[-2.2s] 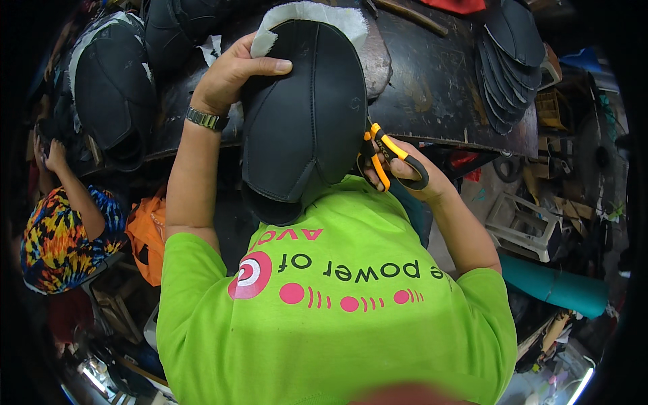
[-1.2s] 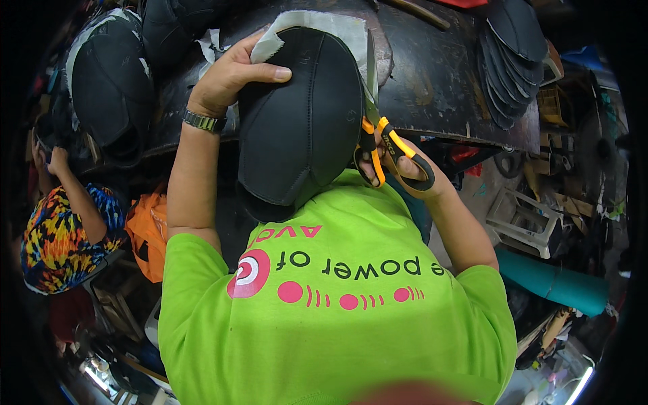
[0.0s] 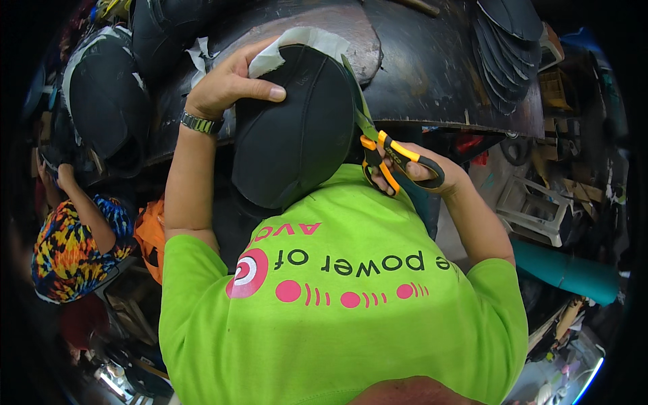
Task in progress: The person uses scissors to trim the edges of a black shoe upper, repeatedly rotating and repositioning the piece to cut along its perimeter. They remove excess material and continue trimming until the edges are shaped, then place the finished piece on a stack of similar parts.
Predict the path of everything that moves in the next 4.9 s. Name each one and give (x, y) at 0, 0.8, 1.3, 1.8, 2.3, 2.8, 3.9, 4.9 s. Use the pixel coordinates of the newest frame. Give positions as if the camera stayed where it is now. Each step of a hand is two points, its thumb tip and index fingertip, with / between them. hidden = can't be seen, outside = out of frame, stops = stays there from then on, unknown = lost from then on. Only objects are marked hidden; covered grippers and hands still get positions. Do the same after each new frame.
black shoe upper with white lining: (296, 124) (295, 132) (305, 135) (289, 72) (279, 74) (279, 75) (274, 79) (269, 81)
orange and black scissors: (375, 138) (385, 136) (402, 132) (393, 118) (385, 115) stops
left hand: (282, 95)/(299, 46) (286, 110)/(306, 75) (305, 118)/(329, 88) (321, 60)/(349, 48) (334, 123)/(358, 74) (346, 112)/(354, 71) (340, 100)/(358, 71) (320, 119)/(350, 88)
right hand: (411, 169)/(369, 161) (401, 166)/(384, 155) (416, 165)/(412, 151) (402, 142)/(388, 146) (397, 126)/(388, 140) (382, 123)/(378, 138) (386, 124)/(380, 141) (389, 124)/(383, 139)

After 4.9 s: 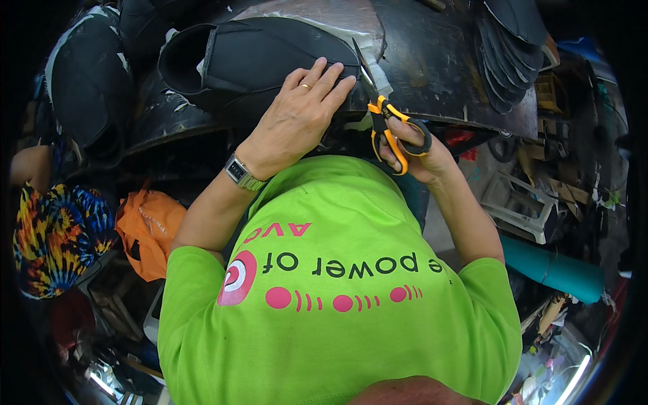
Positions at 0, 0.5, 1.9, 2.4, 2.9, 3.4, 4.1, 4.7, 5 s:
black shoe upper with white lining: (261, 65) (260, 66) (256, 75) (252, 76) (257, 89) (275, 70) (272, 49) stops
orange and black scissors: (380, 107) (385, 108) (370, 109) (361, 104) (354, 114) (376, 119) (380, 119) (386, 124) (386, 124)
left hand: (315, 107)/(350, 76) (314, 111)/(347, 82) (297, 135)/(328, 116) (296, 139)/(322, 120) (235, 64)/(202, 48) (251, 56)/(218, 24) (241, 49)/(205, 18) (241, 65)/(207, 26) (243, 63)/(207, 24)
right hand: (390, 117)/(380, 131) (400, 117)/(390, 134) (383, 117)/(377, 135) (374, 111)/(369, 127) (372, 120)/(361, 139) (403, 154)/(363, 140) (376, 162)/(379, 143) (389, 179)/(375, 143) (388, 179)/(380, 145)

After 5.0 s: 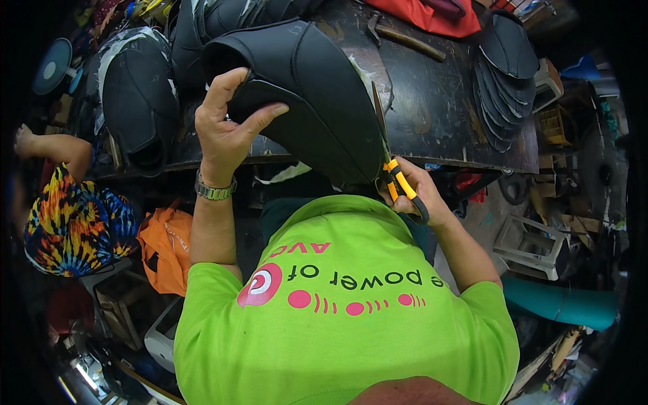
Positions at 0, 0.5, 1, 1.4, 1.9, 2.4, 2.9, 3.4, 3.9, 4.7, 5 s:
black shoe upper with white lining: (304, 97) (309, 103) (310, 109) (309, 109) (314, 116) (306, 100) (318, 90) (302, 106) (304, 103) (326, 82) (329, 82)
orange and black scissors: (390, 164) (391, 156) (389, 157) (387, 160) (385, 159) (394, 141) (396, 135) (375, 150) (375, 142) (396, 120) (402, 126)
left hand: (278, 108)/(253, 73) (288, 115)/(266, 80) (294, 117)/(274, 83) (293, 122)/(274, 87) (297, 127)/(281, 92) (278, 129)/(258, 91) (304, 118)/(303, 108) (291, 149)/(278, 108) (237, 117)/(254, 98) (316, 115)/(293, 74) (329, 119)/(309, 78)
right hand: (390, 208)/(386, 183) (383, 197)/(389, 176) (383, 195)/(390, 176) (381, 195)/(388, 180) (377, 194)/(384, 180) (389, 173)/(396, 165) (389, 165)/(406, 161) (375, 180)/(400, 176) (373, 172)/(394, 165) (386, 150)/(408, 131) (398, 157)/(418, 142)

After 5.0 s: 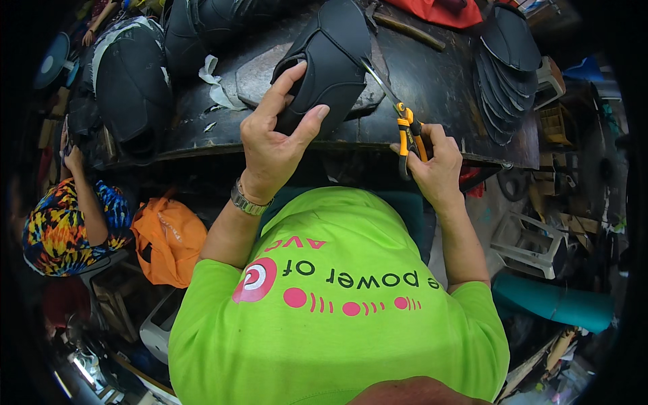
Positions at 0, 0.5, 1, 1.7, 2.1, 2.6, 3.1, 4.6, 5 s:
black shoe upper with white lining: (326, 69) (328, 72) (329, 72) (325, 76) (342, 85) (344, 95) (332, 74) (353, 91) (351, 85)
orange and black scissors: (404, 116) (401, 118) (387, 132) (389, 132) (394, 127) (428, 111) (403, 120) (397, 70) (391, 60)
left hand: (325, 108)/(304, 64) (327, 110)/(305, 66) (325, 116)/(300, 70) (331, 138)/(328, 104) (351, 161)/(373, 133) (319, 168)/(338, 144) (285, 117)/(292, 97) (294, 54)/(303, 50) (288, 51)/(303, 49)
right hand: (398, 149)/(421, 134) (394, 150)/(415, 140) (376, 162)/(393, 158) (377, 154)/(381, 157) (389, 153)/(404, 152) (418, 129)/(414, 130) (392, 148)/(389, 148) (431, 96)/(432, 69) (428, 87)/(427, 58)

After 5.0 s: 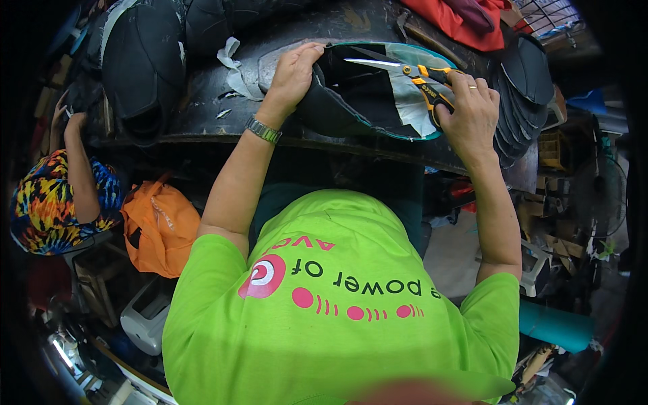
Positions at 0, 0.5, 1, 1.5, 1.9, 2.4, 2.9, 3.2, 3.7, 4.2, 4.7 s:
black shoe upper with white lining: (373, 91) (368, 93) (365, 93) (366, 72) (364, 73) (361, 72) (358, 69) (350, 69) (355, 77) (366, 91) (366, 96)
orange and black scissors: (414, 73) (412, 64) (403, 66) (424, 115) (379, 154) (373, 155) (362, 150) (373, 152) (387, 155) (391, 162) (390, 176)
left hand: (317, 48)/(330, 48) (323, 43)/(333, 48) (327, 42)/(333, 48) (325, 47)/(326, 35) (325, 57)/(362, 31) (338, 85)/(343, 70) (348, 66)/(342, 57) (328, 60)/(324, 50) (341, 58)/(340, 48) (365, 107)/(351, 94) (359, 109)/(356, 103)
right hand: (445, 103)/(450, 77) (448, 91)/(448, 63) (433, 92)/(435, 75) (417, 152)/(414, 144) (386, 174)/(383, 184) (385, 167)/(371, 180) (382, 156)/(357, 174) (398, 159)/(369, 174) (408, 162)/(389, 176) (413, 168)/(388, 182) (415, 183)/(390, 198)

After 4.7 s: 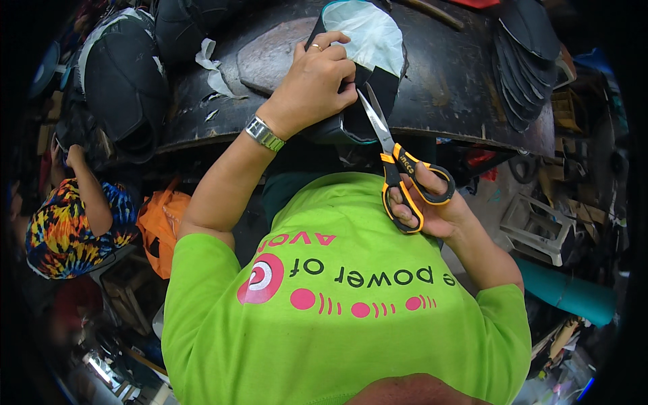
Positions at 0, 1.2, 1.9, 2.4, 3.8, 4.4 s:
orange and black scissors: (392, 154) (385, 151) (380, 145) (380, 146) (385, 143) (388, 144)
right hand: (420, 158)/(395, 177) (403, 164)/(390, 184) (410, 157)/(375, 173) (409, 160)/(376, 180) (409, 157)/(390, 181) (411, 155)/(391, 166)

